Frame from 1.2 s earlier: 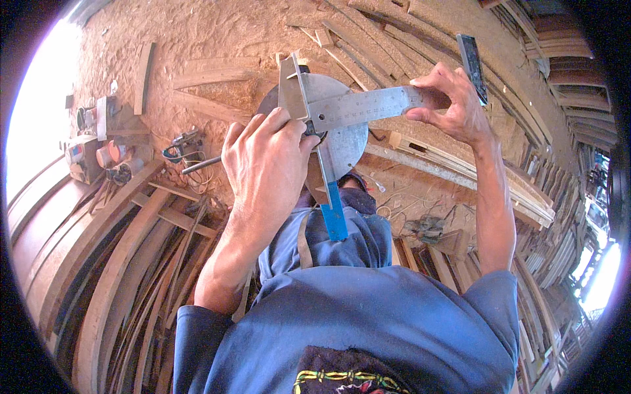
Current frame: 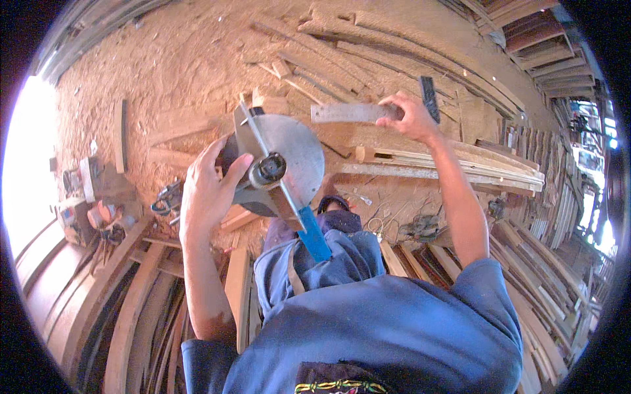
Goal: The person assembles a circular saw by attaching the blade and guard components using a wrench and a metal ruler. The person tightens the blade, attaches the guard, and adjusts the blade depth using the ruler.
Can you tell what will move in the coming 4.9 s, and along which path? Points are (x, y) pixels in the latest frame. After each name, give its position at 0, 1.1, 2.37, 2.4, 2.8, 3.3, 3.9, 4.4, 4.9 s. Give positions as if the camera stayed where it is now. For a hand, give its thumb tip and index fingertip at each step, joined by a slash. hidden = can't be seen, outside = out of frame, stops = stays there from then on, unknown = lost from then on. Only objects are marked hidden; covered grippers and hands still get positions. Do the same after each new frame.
blue and silver circular saw: (278, 172) (278, 174) (279, 177) (279, 177) (279, 172) (278, 171) (276, 171) (274, 171) (263, 175)
metal try square with blue handle: (380, 112) (359, 116) (353, 122) (353, 122) (352, 117) (359, 108) (386, 136) (396, 138) (396, 138)
left hand: (249, 157)/(229, 138) (257, 161)/(231, 138) (260, 164)/(231, 144) (260, 164)/(231, 144) (260, 160)/(231, 139) (260, 160)/(231, 141) (257, 158)/(221, 141) (256, 155)/(226, 139) (243, 155)/(212, 135)
right hand: (378, 124)/(385, 104) (360, 138)/(364, 104) (363, 140)/(365, 105) (363, 140)/(365, 105) (363, 136)/(364, 100) (371, 125)/(374, 94) (393, 139)/(396, 132) (289, 298)/(287, 297) (206, 198)/(202, 198)

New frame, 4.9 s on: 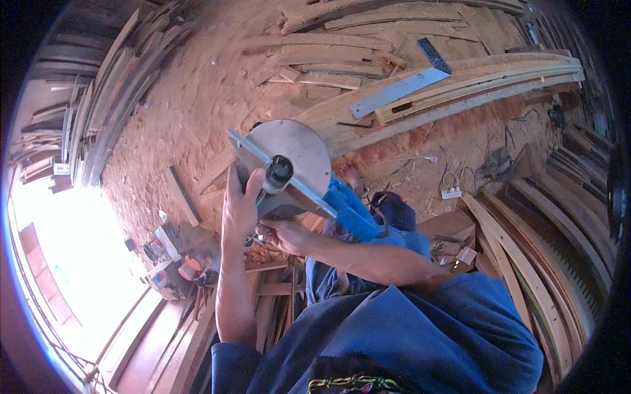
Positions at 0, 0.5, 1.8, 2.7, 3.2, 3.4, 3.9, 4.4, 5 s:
blue and silver circular saw: (291, 178) (287, 175) (286, 166) (285, 160) (280, 156) (280, 156) (283, 160) (286, 164) (289, 159)
dark hex key wrench: (356, 125) (356, 125) (356, 125) (475, 216) (272, 232) (264, 231) (258, 228) (255, 232) (266, 241)
left hand: (260, 170)/(235, 164) (249, 169)/(240, 166) (246, 164)/(236, 165) (243, 161)/(241, 159) (234, 158)/(240, 157) (239, 160)/(240, 159) (243, 161)/(242, 159) (249, 165)/(244, 159) (248, 165)/(246, 163)
right hand: (258, 217)/(255, 219) (251, 214)/(254, 224) (368, 138)/(366, 128) (456, 198)/(466, 197) (267, 218)/(266, 212) (260, 215)/(257, 210) (258, 213)/(254, 208) (260, 213)/(255, 207) (267, 215)/(264, 224)

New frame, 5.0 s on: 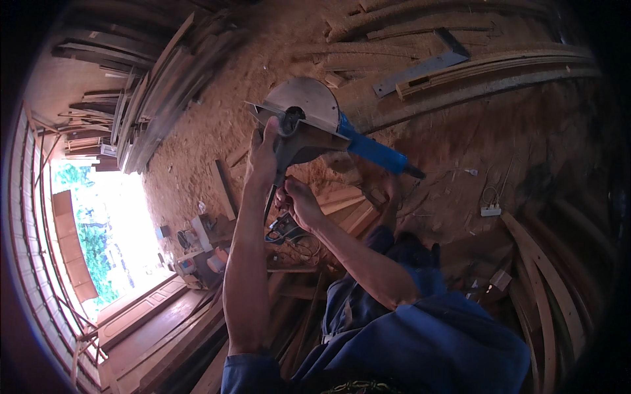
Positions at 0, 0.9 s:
left hand: (271, 120)/(273, 129) (281, 109)/(269, 114)

